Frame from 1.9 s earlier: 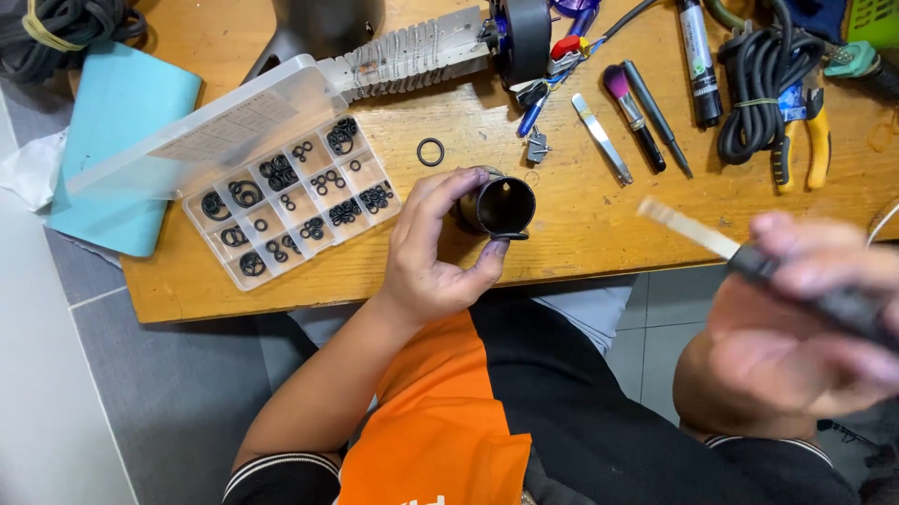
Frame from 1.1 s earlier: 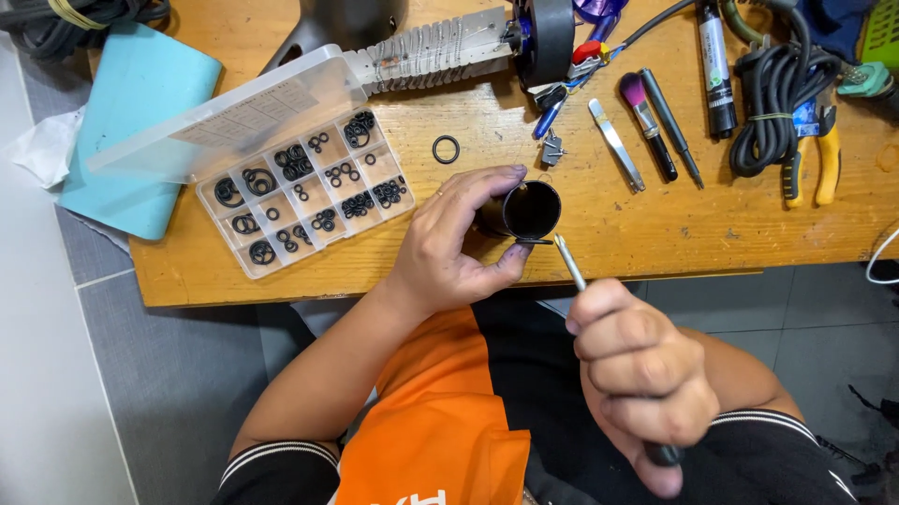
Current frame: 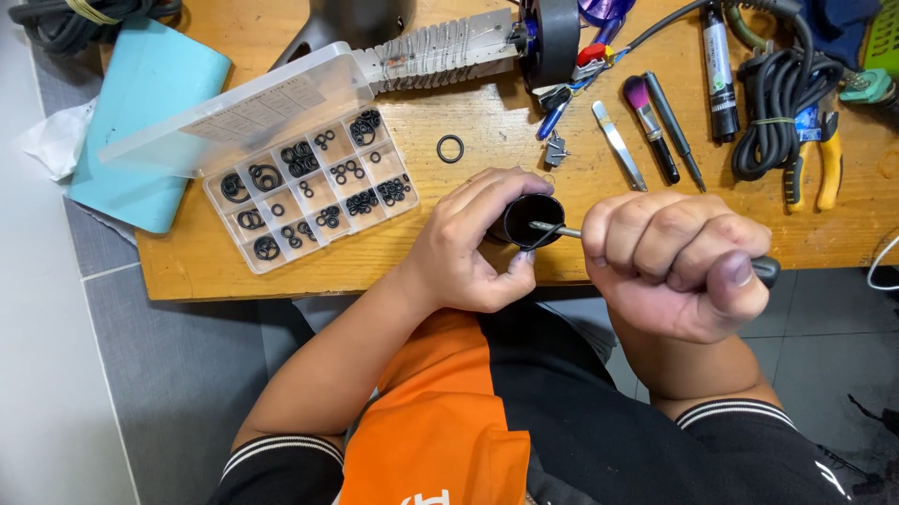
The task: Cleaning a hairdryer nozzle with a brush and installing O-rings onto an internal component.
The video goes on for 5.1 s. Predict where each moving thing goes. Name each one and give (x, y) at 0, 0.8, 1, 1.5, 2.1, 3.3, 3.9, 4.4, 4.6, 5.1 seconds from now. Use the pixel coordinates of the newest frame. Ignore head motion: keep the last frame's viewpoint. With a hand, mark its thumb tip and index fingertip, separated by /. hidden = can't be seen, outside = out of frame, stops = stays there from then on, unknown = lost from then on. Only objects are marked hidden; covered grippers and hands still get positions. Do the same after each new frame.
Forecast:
black-handled screwdriver: (653, 248) (664, 192) (662, 185) (652, 164) (636, 151) (605, 123) (666, 249) (630, 280) (634, 281) (612, 305)
black rubber O-ring: (542, 238) (541, 232) (541, 228) (535, 225) (529, 230) (524, 225) (537, 238) (527, 231) (529, 230) (544, 226)
left hand: (523, 251)/(544, 193) (518, 252)/(543, 203) (518, 254)/(543, 202) (522, 252)/(544, 202) (527, 252)/(542, 201) (525, 255)/(540, 200) (527, 259)/(541, 184) (515, 241)/(527, 169) (513, 238)/(530, 174) (518, 235)/(536, 187)
right hand: (731, 263)/(681, 287) (753, 154)/(709, 204) (749, 142)/(706, 193) (719, 114)/(692, 168) (694, 89)/(676, 151) (631, 61)/(631, 128) (735, 258)/(685, 287) (683, 322)/(639, 324) (693, 331)/(643, 328) (625, 393)/(590, 354)

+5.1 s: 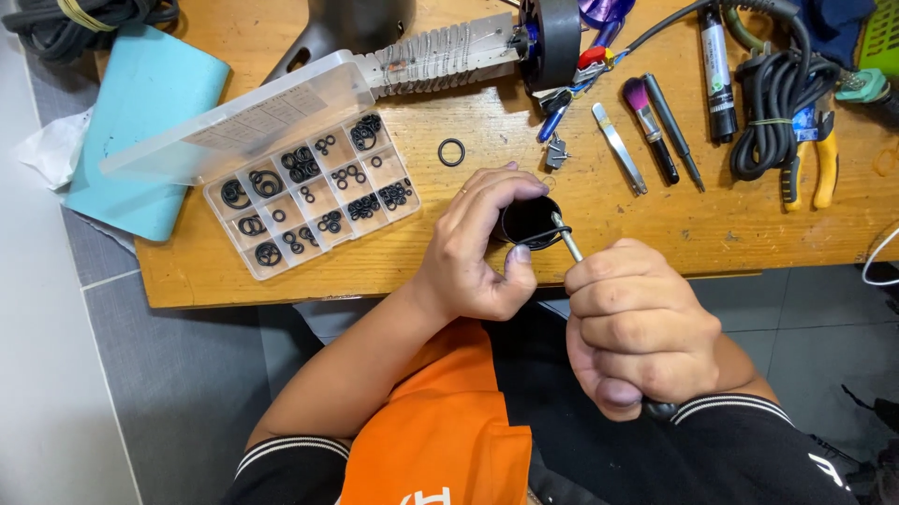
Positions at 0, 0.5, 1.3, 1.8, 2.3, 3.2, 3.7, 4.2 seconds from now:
black-handled screwdriver: (614, 314) (624, 305) (645, 268) (646, 233) (639, 213) (621, 205) (592, 213) (594, 210)
black rubber O-ring: (545, 236) (552, 233) (554, 219) (544, 214) (540, 215) (530, 229) hidden hidden
left hand: (519, 243)/(536, 195) (526, 246)/(539, 196) (531, 245)/(546, 195) (527, 245)/(547, 189) (532, 244)/(549, 176) (534, 249)/(531, 147) stops
right hand: (630, 404)/(592, 362) (642, 389)/(607, 357) (673, 309)/(630, 303) (677, 247)/(651, 258) (663, 216)/(638, 241) (561, 212)/(586, 234) (528, 224)/(570, 238) (548, 206)/(552, 213)

